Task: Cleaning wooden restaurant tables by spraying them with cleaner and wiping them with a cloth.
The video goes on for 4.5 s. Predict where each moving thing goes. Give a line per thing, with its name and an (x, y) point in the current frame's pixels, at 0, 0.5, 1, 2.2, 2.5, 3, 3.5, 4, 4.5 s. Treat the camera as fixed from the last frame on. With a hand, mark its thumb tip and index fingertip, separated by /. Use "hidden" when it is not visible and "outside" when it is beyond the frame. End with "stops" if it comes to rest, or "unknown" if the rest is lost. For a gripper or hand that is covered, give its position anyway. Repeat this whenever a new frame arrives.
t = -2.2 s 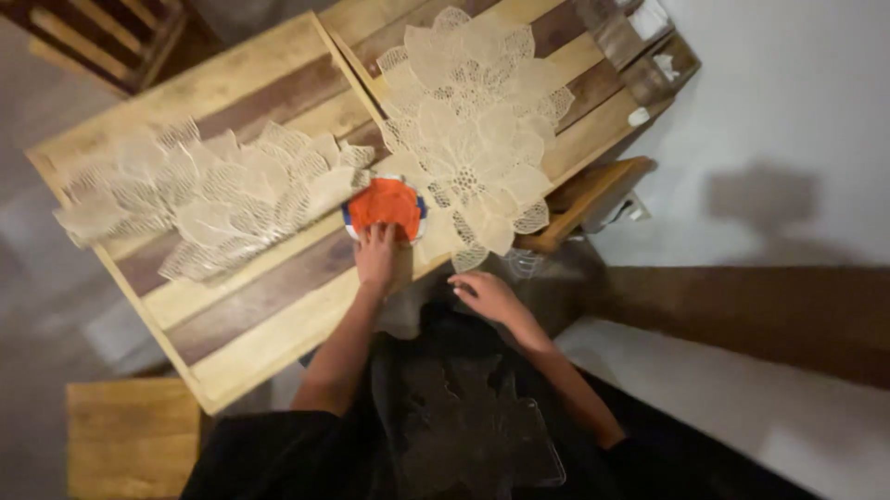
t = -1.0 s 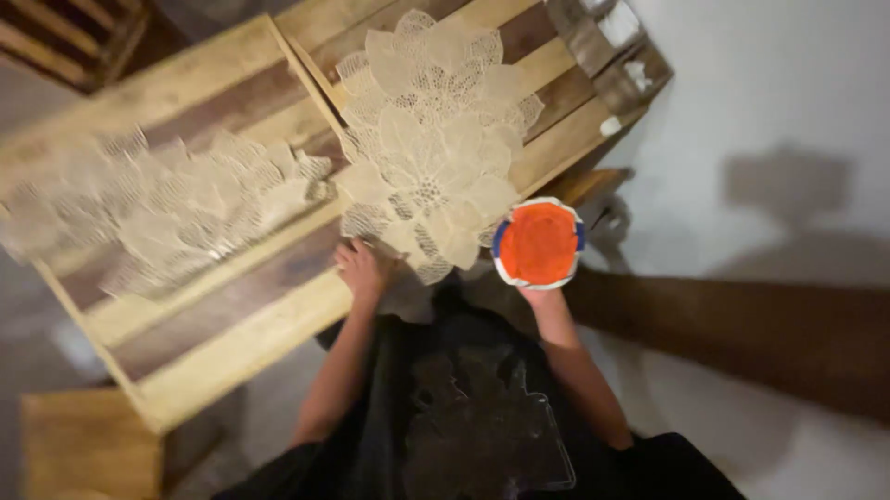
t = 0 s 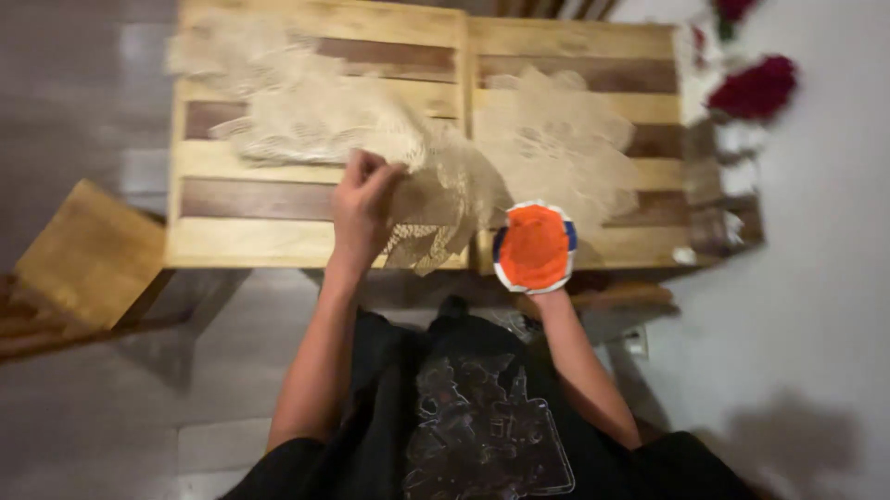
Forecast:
orange, blue and white cleaning cloth: (534, 247) (407, 231) (303, 227) (246, 186) (215, 172) (196, 185) (216, 182) (270, 189) (309, 205)
cream flower-shaped lace placemat: (438, 192) (246, 183) (216, 170) (233, 157) (228, 143) (203, 132) (199, 146) (177, 150) (196, 158)
left hand: (393, 193)/(400, 169) (248, 262)/(214, 246) (244, 286)/(238, 252) (247, 237)/(243, 243) (235, 211)/(237, 213) (206, 226)/(214, 224) (207, 215)/(208, 220) (184, 227)/(190, 222) (259, 247)/(264, 226)
right hand: (496, 232)/(501, 221) (422, 199)/(390, 194) (294, 237)/(297, 217) (257, 215)/(249, 172) (227, 204)/(226, 164) (215, 219)/(212, 181) (226, 227)/(221, 190) (281, 213)/(271, 194) (315, 219)/(321, 207)

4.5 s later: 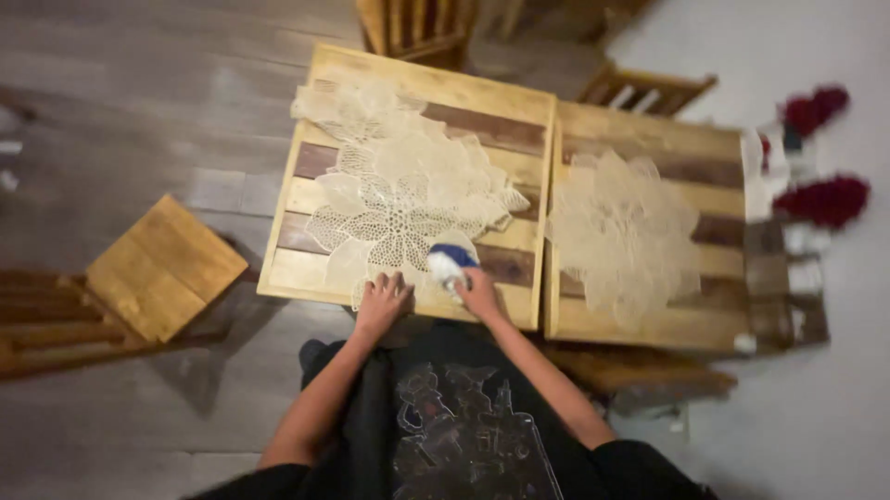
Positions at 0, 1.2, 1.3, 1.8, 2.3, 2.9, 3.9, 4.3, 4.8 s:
orange, blue and white cleaning cloth: (451, 268) (358, 278) (358, 280) (409, 253) (416, 286) (438, 298) (429, 283) (393, 306) (379, 323)
cream flower-shaped lace placemat: (396, 221) (373, 251) (386, 257) (382, 246) (389, 267) (395, 267) (392, 262) (410, 244) (396, 266)
left hand: (404, 302)/(413, 283) (347, 301)/(342, 269) (348, 292)/(347, 271) (364, 310)/(343, 274) (362, 344)/(352, 284) (335, 318)/(353, 282) (387, 310)/(342, 261) (387, 273)/(383, 232) (352, 313)/(360, 276)
right hand: (455, 282)/(460, 271) (374, 287)/(371, 267) (376, 289)/(371, 271) (420, 274)/(418, 255) (432, 302)/(429, 293) (433, 323)/(439, 305) (428, 305)/(413, 276) (394, 323)/(382, 293) (377, 328)/(388, 295)

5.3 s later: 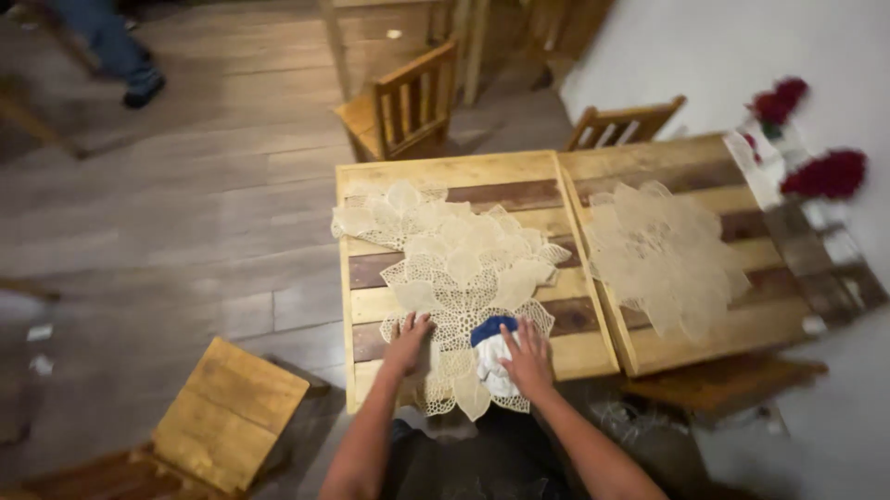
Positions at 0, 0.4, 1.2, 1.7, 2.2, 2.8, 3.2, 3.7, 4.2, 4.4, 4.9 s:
orange, blue and white cleaning cloth: (498, 353) (483, 347) (509, 333) (476, 362) (471, 376) (464, 354) (533, 303) (555, 300) (575, 308) stops
cream flower-shaped lace placemat: (466, 328) (467, 317) (464, 320) (465, 345) (450, 346) (453, 342) (455, 335) (452, 341) (448, 347) (450, 351) (452, 360)
left hand: (421, 351)/(440, 326) (456, 346)/(434, 319) (452, 345)/(444, 314) (434, 369)/(435, 336) (442, 375)/(411, 337) (428, 360)/(432, 327) (447, 372)/(431, 323) (448, 381)/(424, 331) (423, 364)/(406, 345) (388, 392)/(379, 388) (387, 413)/(392, 420)
right hand: (500, 358)/(500, 321) (467, 364)/(464, 323) (511, 355)/(497, 320) (478, 380)/(461, 353) (463, 396)/(452, 368) (474, 379)/(455, 363) (526, 324)/(523, 297) (548, 322)/(546, 300) (487, 376)/(481, 357) (501, 387)/(498, 370) (513, 406)/(508, 404)

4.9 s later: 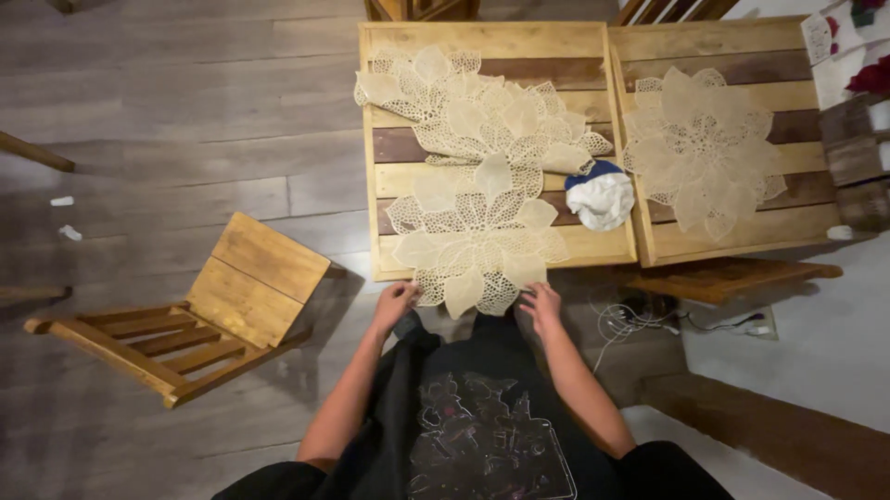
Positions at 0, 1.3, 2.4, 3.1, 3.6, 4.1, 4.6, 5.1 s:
cream flower-shaped lace placemat: (477, 239) (503, 198) (500, 198) (491, 198) (489, 202) (488, 209) (485, 217) (494, 217)
left hand: (415, 285)/(420, 291) (429, 188)/(423, 187) (486, 221)/(472, 191) (483, 227)/(468, 195) (482, 225)/(469, 194) (479, 230)/(467, 201) (486, 228)/(480, 200) (488, 230)/(483, 203)
right hand: (534, 283)/(529, 282) (502, 225)/(487, 202) (495, 225)/(477, 199) (492, 227)/(472, 200) (493, 229)/(474, 204) (493, 235)/(472, 209) (513, 217)/(506, 195) (533, 216)/(530, 192)

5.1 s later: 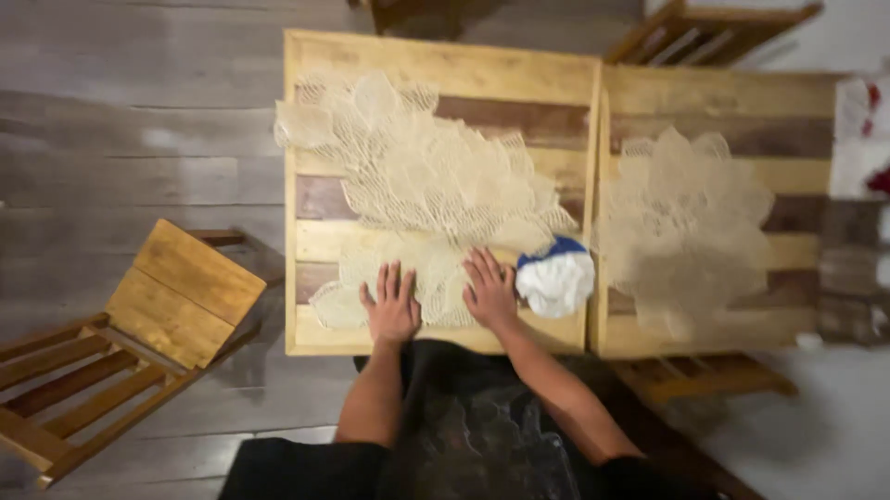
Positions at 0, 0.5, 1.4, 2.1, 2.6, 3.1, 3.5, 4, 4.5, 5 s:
cream flower-shaped lace placemat: (420, 283) (421, 276) (418, 277) (419, 258) (413, 275) (411, 283) (413, 276) (414, 279) (408, 272) (414, 276)
left hand: (414, 295)/(410, 264) (420, 289)/(417, 258) (414, 290)/(408, 258) (418, 273)/(411, 246) (354, 295)/(317, 276) (358, 303)/(325, 278) (348, 298)/(320, 274) (346, 300)/(317, 276) (419, 318)/(423, 291) (436, 330)/(437, 297)
right hand: (465, 287)/(465, 260) (471, 282)/(473, 253) (451, 285)/(462, 253) (466, 272)/(471, 242) (455, 283)/(460, 255) (432, 298)/(443, 268) (394, 323)/(399, 288) (394, 321)/(399, 287) (480, 310)/(488, 277) (478, 322)/(489, 285)

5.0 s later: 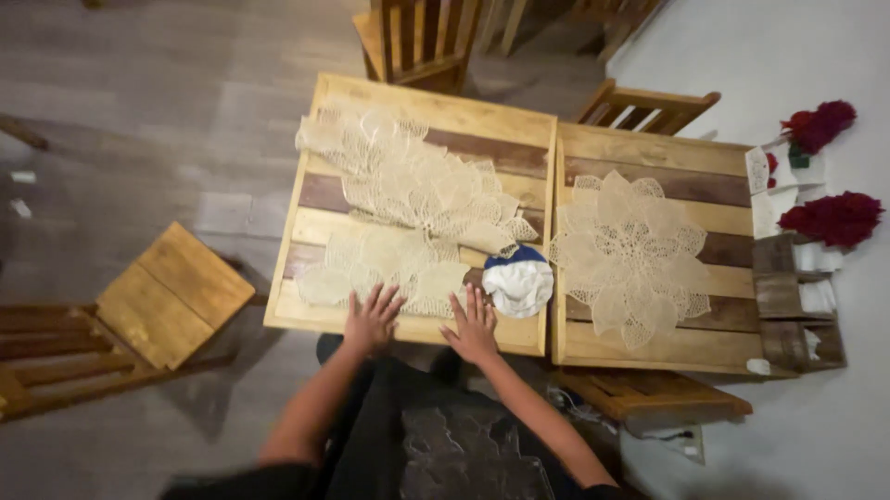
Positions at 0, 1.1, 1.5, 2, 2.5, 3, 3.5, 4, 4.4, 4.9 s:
cream flower-shaped lace placemat: (385, 272) (374, 227) (347, 248) (340, 233) (402, 164) (403, 177) stops
left hand: (398, 328)/(404, 296) (305, 221)/(308, 219) (332, 271)/(333, 259) (345, 254)/(345, 250) (359, 218)/(383, 236) (382, 270)/(390, 264) (350, 304)/(363, 294) (340, 318)/(353, 309) (353, 312)/(367, 309) (491, 279)/(501, 277)
right hand: (439, 325)/(453, 289) (443, 285)/(488, 272) (381, 343)/(395, 329) (378, 295)/(362, 289) (412, 246)/(398, 254) (443, 290)/(435, 289) (486, 284)/(480, 284) (457, 334)/(446, 333) (522, 315)/(514, 311) (561, 285)/(553, 285)

